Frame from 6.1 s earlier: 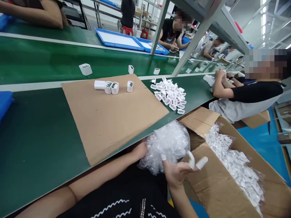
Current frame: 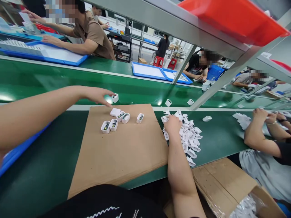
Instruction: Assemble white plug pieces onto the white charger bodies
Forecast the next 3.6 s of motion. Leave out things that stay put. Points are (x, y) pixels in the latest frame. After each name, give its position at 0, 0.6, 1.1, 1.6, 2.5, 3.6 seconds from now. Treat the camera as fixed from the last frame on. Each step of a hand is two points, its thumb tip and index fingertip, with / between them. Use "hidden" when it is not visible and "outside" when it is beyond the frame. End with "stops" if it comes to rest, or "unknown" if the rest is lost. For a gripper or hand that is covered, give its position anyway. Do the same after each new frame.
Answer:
white charger body: (115, 97) (101, 113) (109, 118) stops
white charger body: (168, 103) (168, 103) (168, 103) (161, 102) (128, 117) (136, 121)
white plug piece: (165, 119) (160, 119) (154, 121) (153, 121) (157, 124) (145, 119)
left hand: (111, 107)/(114, 95) (103, 121)/(103, 111) (125, 106)/(127, 99) (155, 103)/(156, 102) (129, 119)/(129, 117) (142, 126)/(141, 121)
right hand: (168, 123)/(166, 118) (162, 122)/(160, 116) (154, 123)/(154, 116) (153, 123)/(153, 119) (161, 126)/(157, 124) (146, 124)/(141, 120)

